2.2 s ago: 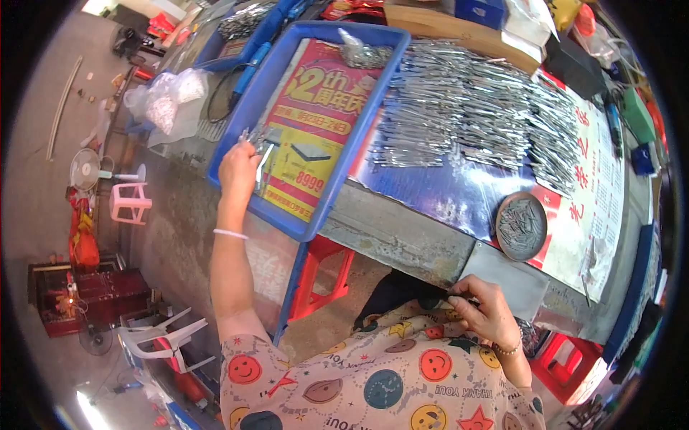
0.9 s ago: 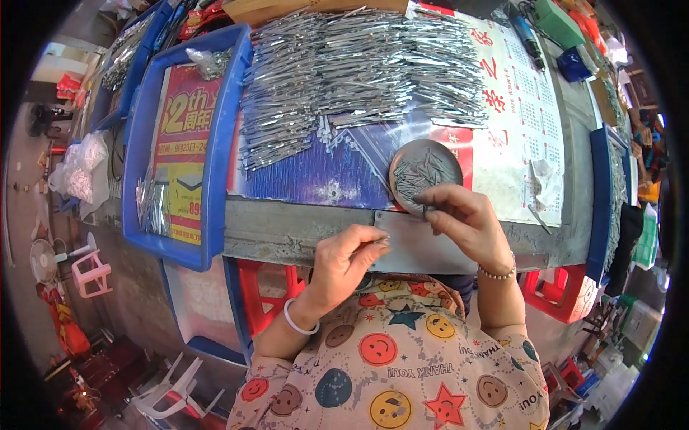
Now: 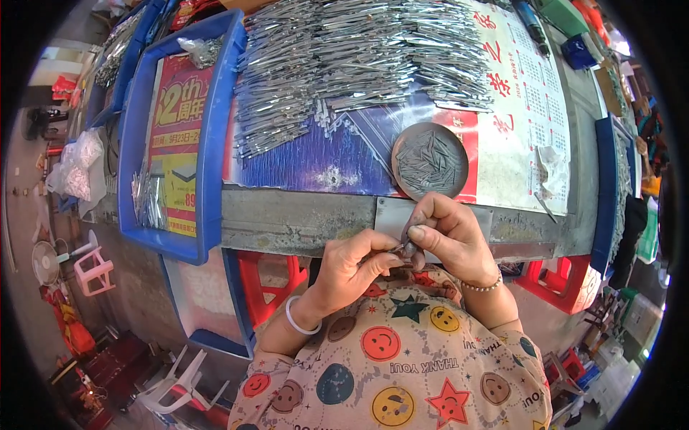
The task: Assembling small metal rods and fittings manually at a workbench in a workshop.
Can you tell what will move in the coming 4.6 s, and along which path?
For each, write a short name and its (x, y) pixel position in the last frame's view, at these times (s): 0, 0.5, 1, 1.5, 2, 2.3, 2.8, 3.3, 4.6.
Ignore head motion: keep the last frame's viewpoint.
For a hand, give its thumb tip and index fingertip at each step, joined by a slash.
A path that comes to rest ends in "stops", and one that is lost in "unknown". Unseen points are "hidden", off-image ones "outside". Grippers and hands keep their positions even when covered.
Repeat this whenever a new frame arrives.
slim silver metal rod: (396, 249) (392, 259) (395, 265) (393, 262) (396, 261) (401, 258) (415, 257) (418, 254) (401, 263)
crumpled white wrapper: (551, 168) (551, 168) (551, 168) (551, 168) (551, 168) (551, 168) (551, 168) (547, 160) (542, 127)
left hand: (394, 256)/(393, 248) (394, 265)/(390, 259) (395, 277)/(391, 265) (385, 276)/(382, 260) (379, 277)/(383, 255) (386, 274)/(391, 253) (402, 271)/(408, 256) (412, 269)/(409, 255) (391, 278)/(387, 267)
right hand: (414, 229)/(417, 232) (406, 243)/(412, 244) (409, 255)/(415, 254) (407, 250)/(412, 253) (407, 247)/(411, 251) (414, 246)/(418, 251) (427, 248)/(431, 252) (549, 154)/(554, 150) (413, 254)/(418, 255)

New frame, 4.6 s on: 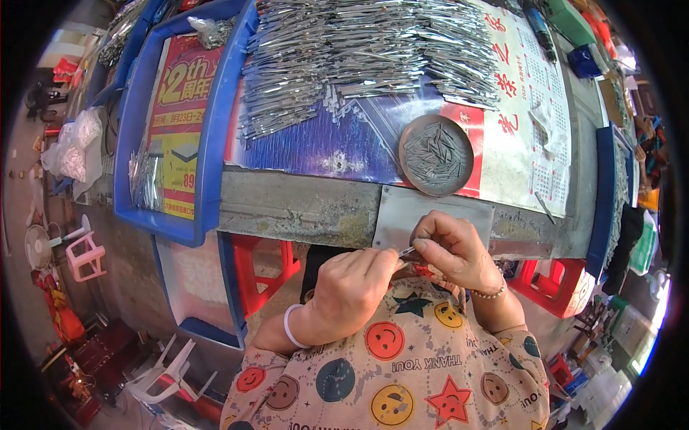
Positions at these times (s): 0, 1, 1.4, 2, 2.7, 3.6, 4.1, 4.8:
slim silver metal rod: hidden hidden hidden hidden (369, 246) (405, 240) (406, 249) (404, 249)
left hand: (394, 268)/(391, 255) (317, 145)/(314, 137) (288, 120)/(284, 110) (164, 179)/(164, 177) (360, 262)/(365, 242) (400, 249)/(402, 237) (402, 256)/(400, 245) (395, 256)/(396, 247)
right hand: (417, 243)/(421, 245) (422, 232)/(424, 232) (404, 246)/(408, 245) (377, 266)/(379, 257) (447, 159)/(450, 147) (448, 234)/(439, 226) (446, 246)/(441, 234) (439, 246)/(432, 231)

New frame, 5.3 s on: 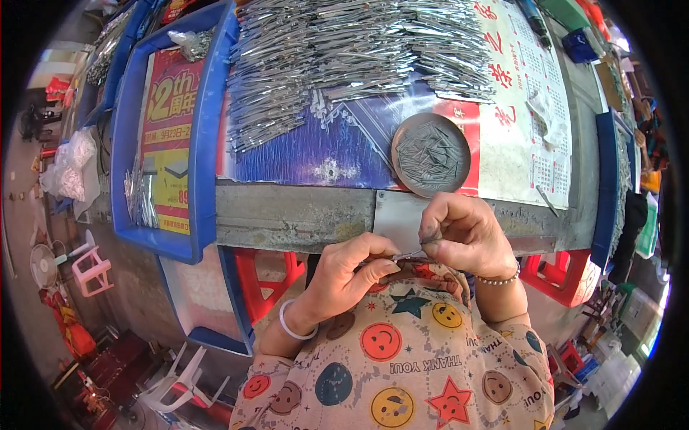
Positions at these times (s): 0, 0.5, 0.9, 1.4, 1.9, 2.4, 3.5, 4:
slim silver metal rod: (401, 257) (398, 260) (400, 258) (397, 259) (392, 256) (280, 114) hidden hidden
left hand: (393, 264)/(393, 254) (378, 272)/(383, 255) (379, 273)/(385, 253) (377, 273)/(382, 254) (375, 270)/(376, 250) (277, 114)/(275, 107) (145, 200)/(145, 199) (140, 205)/(142, 203)
right hand: (435, 251)/(428, 235) (413, 259)/(416, 246) (416, 249)/(420, 251) (411, 252)/(416, 254) (406, 248)/(413, 255) (405, 254)/(410, 251) (381, 273)/(382, 262) (458, 164)/(458, 149)

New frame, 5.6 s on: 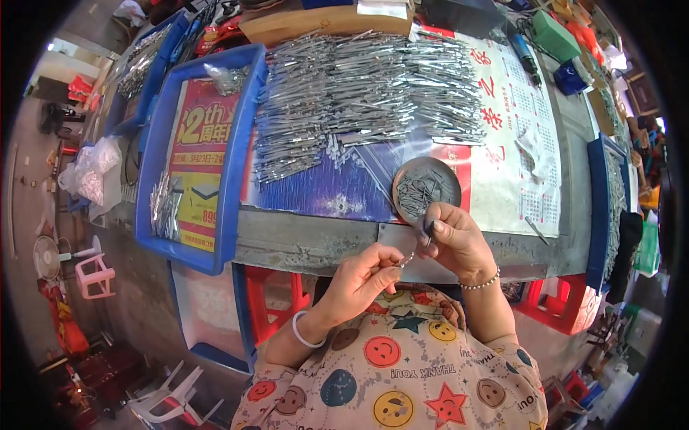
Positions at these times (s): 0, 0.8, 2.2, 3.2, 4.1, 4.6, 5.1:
slim silver metal rod: (403, 262) (397, 275) (394, 278) (389, 277) (380, 273) (375, 253) (300, 122)
left hand: (396, 272)/(399, 262) (392, 281)/(394, 272) (372, 290)/(380, 274) (369, 293)/(377, 273) (363, 289)/(367, 270) (351, 264)/(356, 251) (292, 128)/(294, 123)
right hand: (436, 222)/(435, 227) (427, 268)/(422, 259) (414, 271)/(420, 274) (400, 271)/(408, 278) (390, 268)/(397, 273) (397, 257)/(395, 260) (406, 275)/(404, 272)

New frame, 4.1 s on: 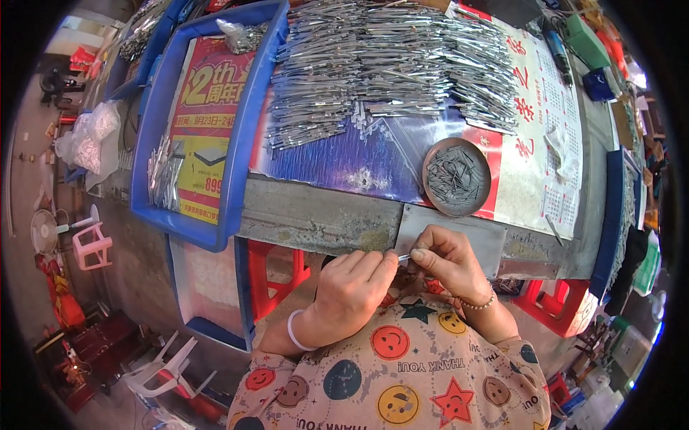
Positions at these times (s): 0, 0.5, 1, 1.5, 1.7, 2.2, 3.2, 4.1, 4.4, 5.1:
slim silver metal rod: (403, 258) (401, 236) (324, 84) hidden hidden hidden hidden hidden hidden hidden
slim silver metal rod: hidden hidden hidden hidden hidden hidden hidden (338, 93) (285, 106) (409, 262)
left hand: (384, 274)/(391, 254) (374, 246)/(382, 232) (315, 89)/(317, 84) (224, 187)/(217, 178) (163, 201)/(160, 193) (173, 180)/(174, 178) (296, 105)/(296, 87) (316, 97)/(314, 96) (290, 109)/(286, 93) (397, 270)/(400, 256)
right hand: (414, 253)/(420, 259) (424, 242)/(420, 245) (429, 262)/(426, 258) (415, 258)/(417, 258) (401, 264)/(404, 261) (386, 291)/(385, 279) (444, 242)/(448, 232) (453, 249)/(456, 239) (477, 218)/(480, 207) (468, 180)/(469, 175)

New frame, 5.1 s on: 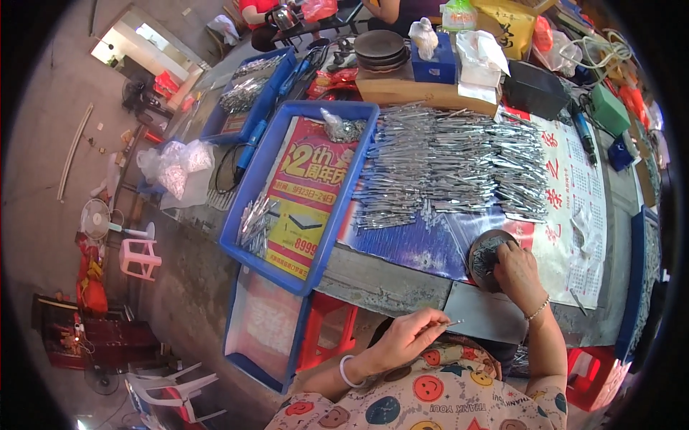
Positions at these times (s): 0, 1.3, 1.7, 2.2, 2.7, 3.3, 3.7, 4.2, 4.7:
slim silver metal rod: (450, 324) (467, 318) (465, 323) (462, 328) (456, 320) (453, 324) (453, 326) (454, 323) (382, 219)
left hand: (440, 328)/(444, 319) (457, 324)/(460, 316) (454, 326)/(457, 319) (451, 330)/(454, 323) (445, 326)/(446, 318) (444, 324)/(455, 331) (444, 326)/(458, 334) (445, 321)/(451, 331) (383, 221)/(383, 216)
right hand: (504, 263)/(505, 258) (495, 310)/(489, 302) (492, 320)/(494, 310) (481, 330)/(483, 321) (470, 317)/(477, 318) (467, 305)/(465, 311) (467, 308)/(468, 315) (466, 304)/(468, 313) (470, 313)/(470, 312)

